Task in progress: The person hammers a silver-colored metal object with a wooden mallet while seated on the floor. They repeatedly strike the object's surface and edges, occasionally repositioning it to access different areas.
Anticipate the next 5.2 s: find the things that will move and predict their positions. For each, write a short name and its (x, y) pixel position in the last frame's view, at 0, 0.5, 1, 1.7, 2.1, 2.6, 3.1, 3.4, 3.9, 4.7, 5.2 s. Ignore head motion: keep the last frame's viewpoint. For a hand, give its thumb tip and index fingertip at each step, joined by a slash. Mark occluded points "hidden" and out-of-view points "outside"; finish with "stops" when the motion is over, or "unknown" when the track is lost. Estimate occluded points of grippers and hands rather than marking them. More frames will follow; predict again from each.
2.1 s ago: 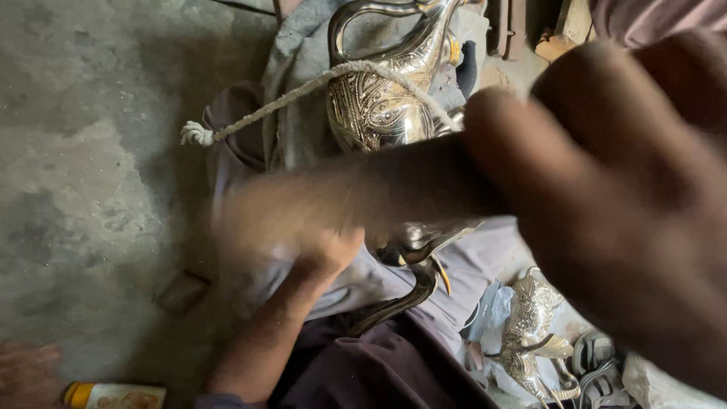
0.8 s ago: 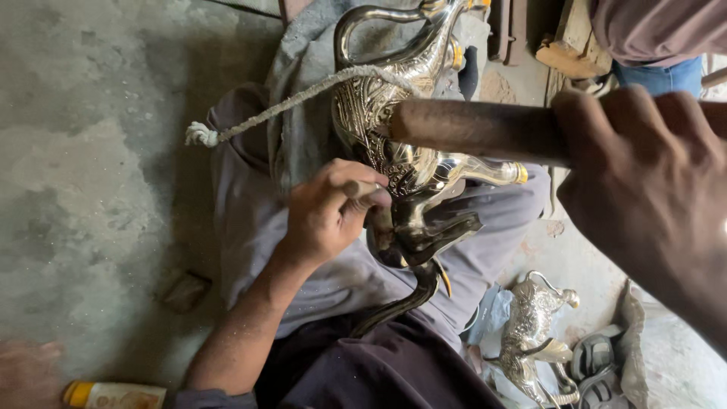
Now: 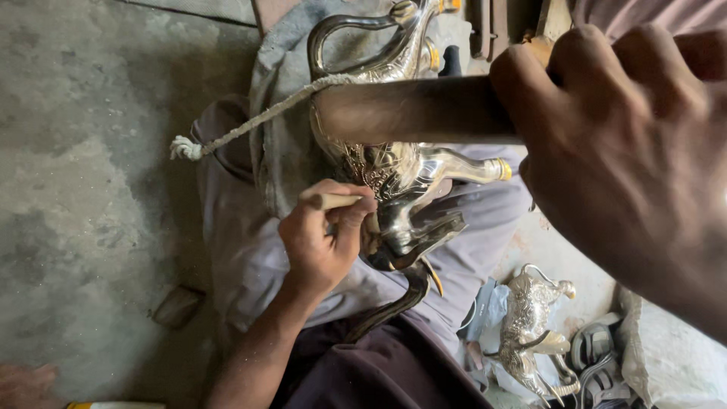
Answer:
wooden mallet stick: (488, 109) (528, 164) (534, 177) (548, 196) (601, 157) (539, 200) (528, 191) (578, 102) (462, 46) (485, 27) (496, 24)
small metal chisel: (338, 201) (375, 200) (397, 190) (373, 206) (366, 260) (366, 261) (311, 172) (363, 104) hidden hidden hidden
large engraved silver elephant figurine: (381, 157) (381, 157) (381, 157) (381, 157) (381, 157) (381, 153) (430, 126) stops
left hand: (366, 197)/(350, 193) (382, 200)/(385, 180) (406, 196)/(412, 186) (374, 201)/(382, 186) (381, 266)/(367, 245) (365, 264)/(355, 245) (339, 184)/(315, 140) (395, 113)/(365, 91) (382, 123)/(364, 118) (401, 114)/(377, 109) (403, 114)/(382, 102)
right hand: (537, 122)/(516, 85) (566, 170)/(568, 139) (554, 187)/(558, 166) (554, 169)/(571, 151) (547, 197)/(569, 195) (505, 216)/(508, 216) (502, 206)/(508, 206) (539, 160)/(553, 145) (522, 43)/outside (529, 14)/outside (520, 4)/outside

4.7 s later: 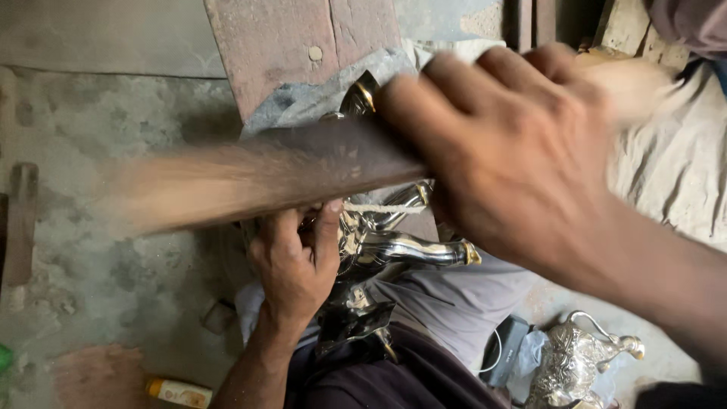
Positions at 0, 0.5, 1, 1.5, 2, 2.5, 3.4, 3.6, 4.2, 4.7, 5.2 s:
wooden mallet stick: (375, 150) (382, 149) (409, 146) (382, 99) (437, 95) (457, 170) (529, 147) (509, 156) (452, 180) (471, 175) (501, 170)
small metal chisel: hidden hidden hidden (323, 191) (328, 192) (337, 193) (355, 196) (355, 197) (351, 210) (353, 191) (361, 208)
left hand: (336, 205)/(317, 199) (341, 204)/(322, 192) (343, 203)/(328, 200) (345, 201)/(329, 190) (347, 202)/(331, 181) (350, 210)/(327, 192) (367, 214)/(359, 184) (367, 215)/(358, 184) (364, 216)/(359, 181) (366, 212)/(359, 188) (374, 221)/(364, 191)
right hand: (431, 128)/(420, 105) (413, 123)/(403, 100) (440, 127)/(435, 110) (440, 151)/(413, 91) (470, 155)/(466, 99) (525, 204)/(523, 151) (506, 188)/(508, 152) (488, 201)/(485, 153) (502, 188)/(492, 163) (497, 218)/(499, 165) (495, 257)/(518, 181)

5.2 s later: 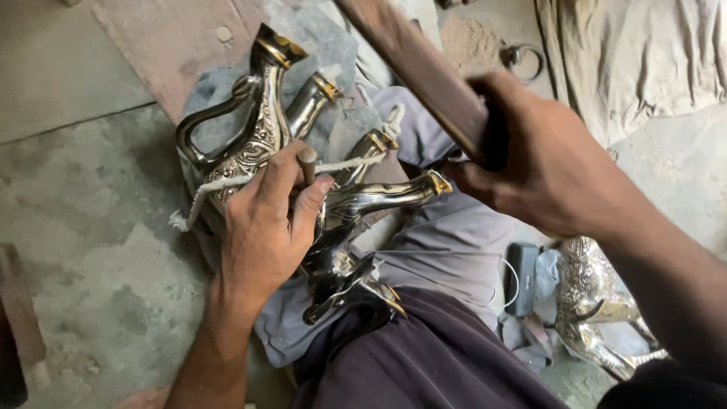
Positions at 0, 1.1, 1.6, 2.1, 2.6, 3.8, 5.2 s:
wooden mallet stick: (437, 85) (387, 129) (383, 126) (376, 128) (376, 126) (415, 134) (477, 89)
small metal chisel: (307, 167) (308, 168) (312, 172) (313, 173) (312, 165) (285, 180) (304, 187)
left hand: (325, 177)/(304, 149) (324, 178)/(310, 143) (326, 178)/(314, 143) (326, 179)/(316, 141) (327, 182)/(315, 141) (311, 187)/(297, 173) (319, 204)/(309, 165)
right hand: (460, 177)/(458, 91) (448, 147)/(428, 110) (450, 141)/(423, 98) (445, 144)/(431, 100) (435, 136)/(424, 103) (472, 160)/(454, 120) (473, 147)/(458, 110)

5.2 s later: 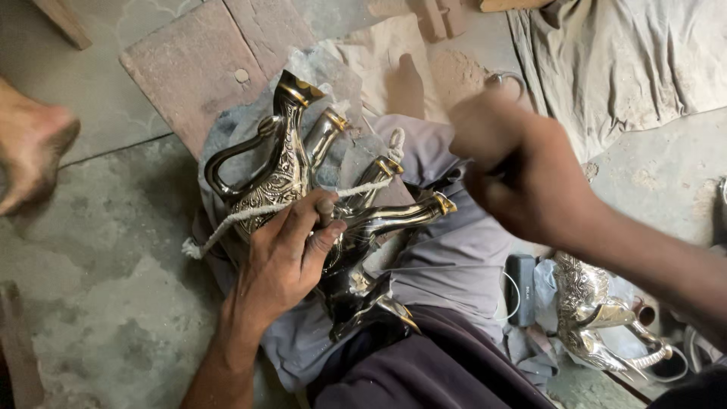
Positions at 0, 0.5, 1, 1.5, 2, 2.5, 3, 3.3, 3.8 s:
wooden mallet stick: (477, 119) (449, 162) (446, 142) (440, 156) (468, 209) (510, 117) (360, 89) (393, 145) (381, 123)
small metal chisel: (325, 211) (323, 214) (322, 216) (320, 218) (290, 217) (305, 187) (301, 181) (310, 190) (311, 187)
left hand: (339, 227)/(329, 191) (338, 229)/(324, 211) (336, 229)/(325, 196) (333, 231)/(322, 204) (309, 223)/(291, 198) (326, 198)/(306, 171) (321, 198)/(309, 179) (325, 198)/(311, 172) (330, 202)/(314, 187)
right hand: (476, 169)/(462, 138) (490, 151)/(458, 125) (478, 165)/(459, 126) (473, 170)/(453, 142) (499, 220)/(483, 166) (498, 206)/(507, 148) (419, 135)/(396, 72) (452, 139)/(434, 127) (450, 151)/(421, 105)

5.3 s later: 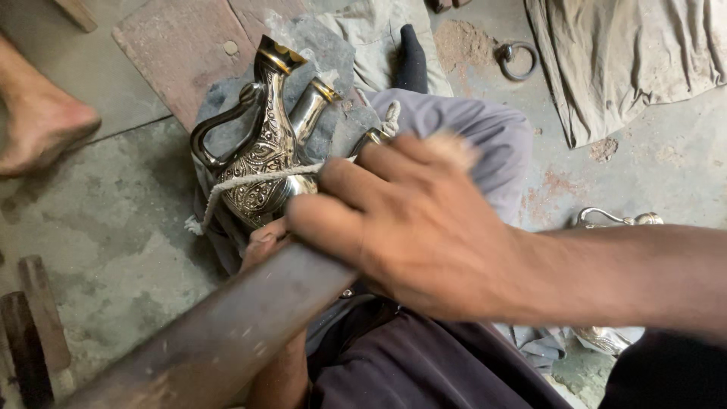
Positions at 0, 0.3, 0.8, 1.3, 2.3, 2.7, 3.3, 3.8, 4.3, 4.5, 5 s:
wooden mallet stick: (295, 284) (310, 269) (367, 223) (344, 242) (358, 171) (379, 167) (321, 224) (325, 215) (282, 273) stops
left hand: (316, 223)/(301, 211) (318, 219)/(306, 207) (318, 220)/(308, 209) (315, 223)/(310, 214) (312, 213)/(297, 221) (315, 207)/(303, 201) (308, 232)/(283, 217) (312, 227)/(291, 210) (311, 228)/(295, 210) (316, 228)/(301, 210) (315, 233)/(302, 217)
right hand: (319, 226)/(321, 209) (348, 206)/(352, 194) (370, 190)/(374, 169) (387, 187)/(367, 170) (448, 176)/(434, 131) (437, 127)/(411, 116) (342, 176)/(330, 150) (300, 209)/(296, 177) (314, 222)/(294, 201) (296, 231)/(291, 206) (332, 213)/(314, 200)

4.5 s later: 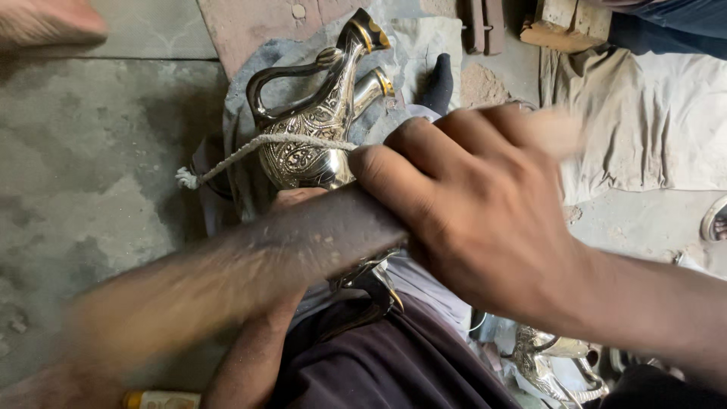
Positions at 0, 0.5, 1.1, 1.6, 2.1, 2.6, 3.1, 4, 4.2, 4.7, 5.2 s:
wooden mallet stick: (346, 227) (341, 231) (337, 244) (360, 248) (372, 238) (440, 220) (368, 243) (377, 222) (389, 222) (369, 229) (351, 248)
left hand: (339, 209)/(327, 188) (336, 214)/(325, 194) (342, 213)/(335, 197) (341, 214)/(338, 199) (340, 214)/(334, 199) (342, 222)/(321, 197) (289, 222)/(293, 206) unknown
right hand: (369, 195)/(376, 168) (400, 189)/(394, 169) (396, 204)/(396, 157) (408, 194)/(409, 165) (430, 197)/(422, 181) (454, 202)/(435, 161) (422, 207)/(409, 169) (391, 210)/(361, 169) (405, 205)/(371, 165) (396, 196)/(373, 149) (395, 209)/(369, 168)

